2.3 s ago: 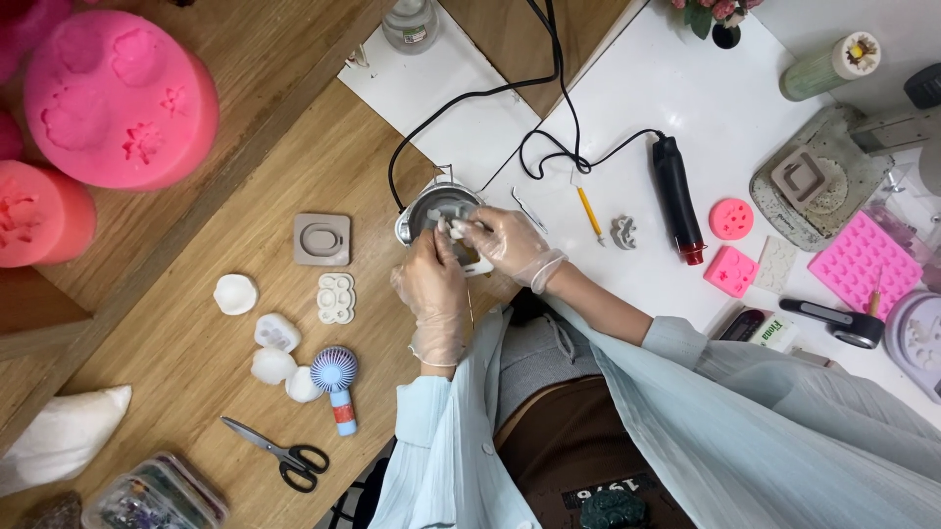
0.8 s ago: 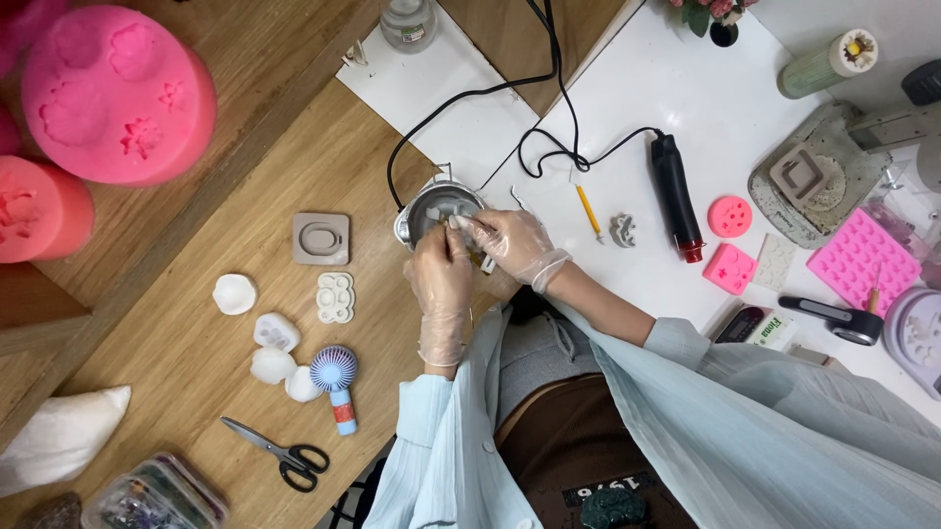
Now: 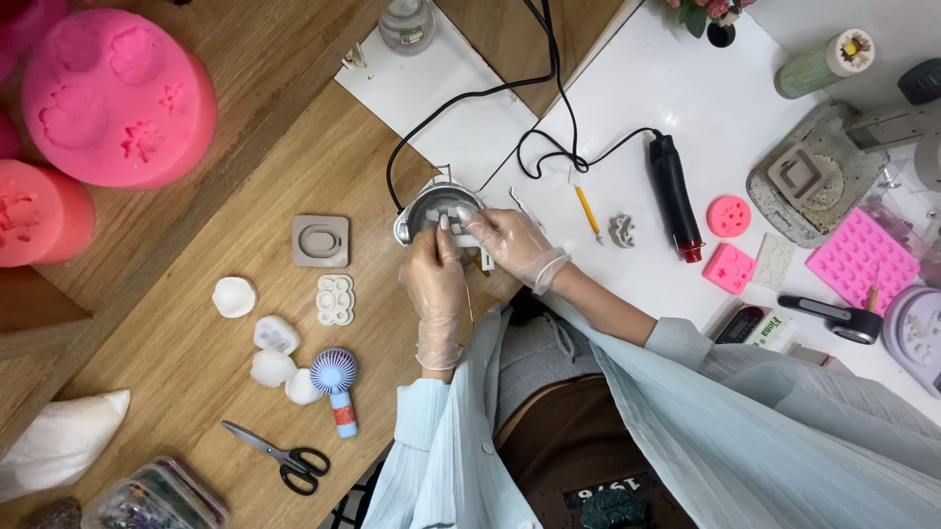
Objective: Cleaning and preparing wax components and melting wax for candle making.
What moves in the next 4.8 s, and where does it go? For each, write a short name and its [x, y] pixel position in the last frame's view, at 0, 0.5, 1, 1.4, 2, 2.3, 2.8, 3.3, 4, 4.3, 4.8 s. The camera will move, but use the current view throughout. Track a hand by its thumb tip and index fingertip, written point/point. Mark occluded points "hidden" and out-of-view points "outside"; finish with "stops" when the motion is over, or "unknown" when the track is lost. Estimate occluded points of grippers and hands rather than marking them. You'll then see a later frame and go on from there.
right hand: [463, 217]/[478, 243] [466, 229]/[471, 224] [465, 222]/[466, 215] [466, 218]/[462, 202] [461, 236]/[452, 219] [461, 233]/[457, 233] [473, 225]/[473, 221] [468, 247]/[464, 241] [477, 237]/[473, 227] [473, 237]/[475, 227] [471, 245]/[467, 238]

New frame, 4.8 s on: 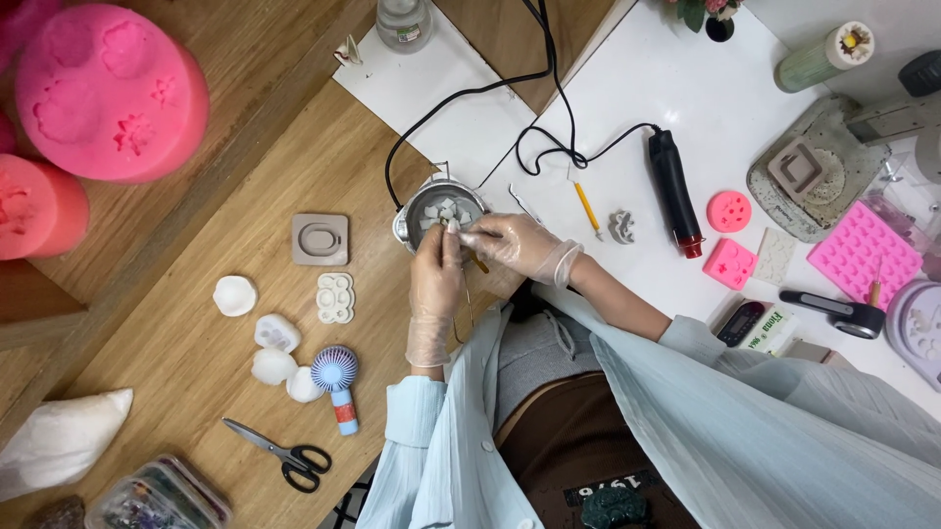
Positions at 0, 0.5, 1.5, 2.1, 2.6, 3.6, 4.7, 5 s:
small gold spoon: [476, 260] [476, 260] [476, 260] [458, 246] [458, 223] [477, 228] [496, 205] [484, 198]
steel melting pot with wire handle: [443, 219] [443, 219] [443, 219] [443, 219] [443, 219] [462, 215] stops
left hand: [453, 229]/[459, 235] [448, 224]/[455, 228] [417, 236]/[415, 239] [418, 270]/[417, 271] [470, 294]/[459, 302] [471, 278]/[492, 277] [450, 281]/[455, 276] [431, 299]/[416, 297]
right hand: [470, 246]/[465, 238] [459, 229]/[450, 231] [469, 231]/[458, 211] [473, 260]/[476, 243] [461, 205]/[461, 198] [488, 223]/[473, 212] [522, 196]/[507, 190] [504, 189]/[497, 177]

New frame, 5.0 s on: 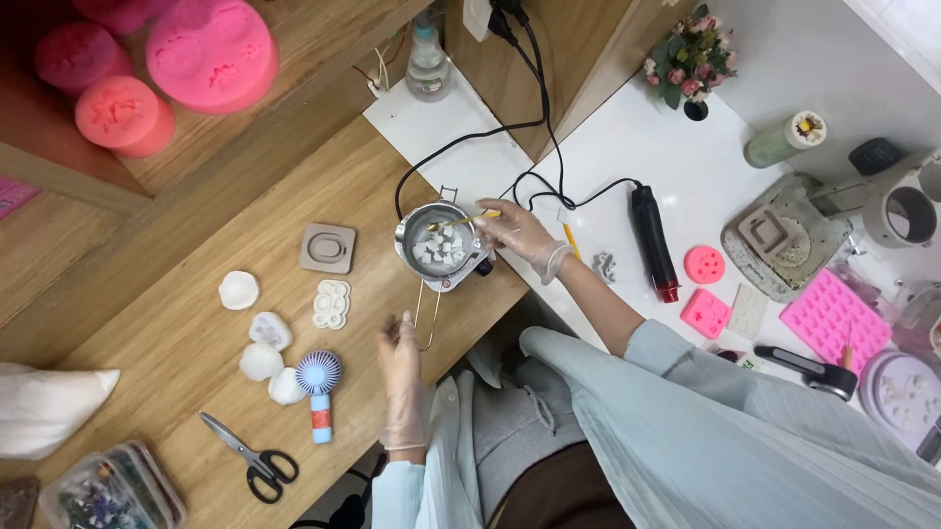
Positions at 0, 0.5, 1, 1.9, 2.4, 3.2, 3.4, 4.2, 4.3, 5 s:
black heat gun with red nozzle: [653, 241] [653, 241] [655, 238] [700, 242] [589, 245] [587, 256] [573, 264] [557, 270] [558, 266] [549, 260]
left hand: [406, 317]/[393, 316] [394, 309]/[365, 311] [454, 301]/[418, 282] [700, 300]/[671, 222] [598, 254]/[569, 221] [611, 268]/[589, 234] [591, 264]/[578, 247] [559, 272]/[564, 288] [548, 283]/[552, 290] [436, 318]/[404, 305]
right hand: [484, 217]/[480, 208] [677, 242]/[678, 230] [644, 220]/[671, 215] [777, 213]/[702, 159] [675, 205]/[647, 201] [641, 239]/[607, 238] [634, 245]/[603, 247] [579, 307]/[583, 266] [578, 296]/[586, 262] [568, 283]/[577, 250]

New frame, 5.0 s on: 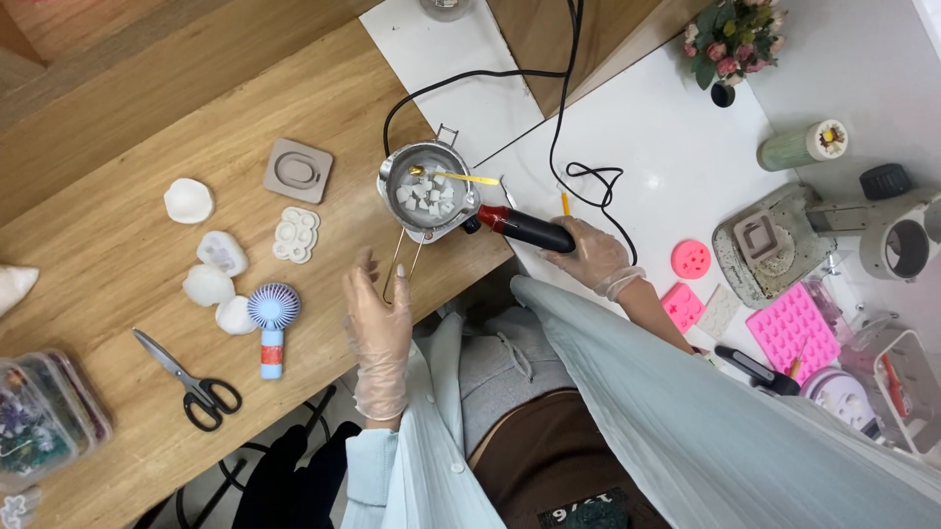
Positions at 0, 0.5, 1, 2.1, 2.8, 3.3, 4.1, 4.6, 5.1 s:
left hand: [401, 271]/[367, 251] [403, 279]/[367, 256] [402, 282]/[367, 260] [405, 279]/[374, 258] [405, 279]/[374, 260] [406, 279]/[376, 261] stops

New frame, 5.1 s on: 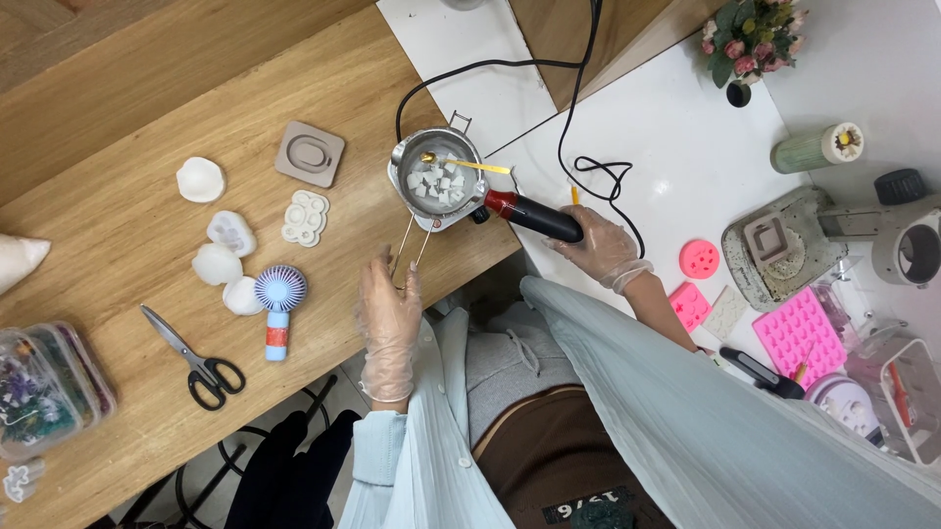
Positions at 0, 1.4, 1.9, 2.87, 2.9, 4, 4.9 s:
left hand: [412, 266]/[385, 248] [415, 265]/[389, 247] [418, 264]/[393, 245] [428, 252]/[406, 229] [427, 251]/[406, 226] [431, 254]/[408, 227] [434, 258]/[410, 230]
right hand: [547, 244]/[564, 214] [547, 243]/[566, 212] [549, 244]/[568, 214] [553, 246]/[573, 214] [555, 245]/[574, 215] [557, 242]/[579, 209] [557, 243]/[582, 208]

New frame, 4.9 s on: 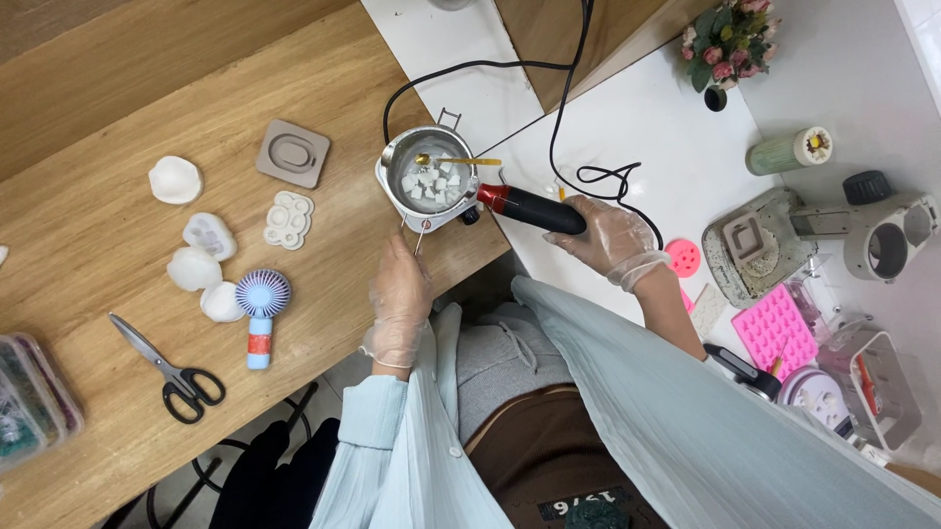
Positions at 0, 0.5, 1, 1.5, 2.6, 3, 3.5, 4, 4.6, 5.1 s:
black heat gun with red nozzle: [532, 209] [534, 209] [534, 208] [534, 209] [534, 210] [534, 209] [534, 208] [535, 207] [541, 167] [508, 165]
right hand: [545, 242]/[569, 206] [547, 242]/[568, 207] [546, 242]/[569, 208] [547, 241]/[569, 208] [547, 242]/[570, 208] [546, 241]/[570, 211] [547, 240]/[570, 207] [547, 239]/[571, 207] [564, 195]/[583, 156] [535, 182]/[558, 142]

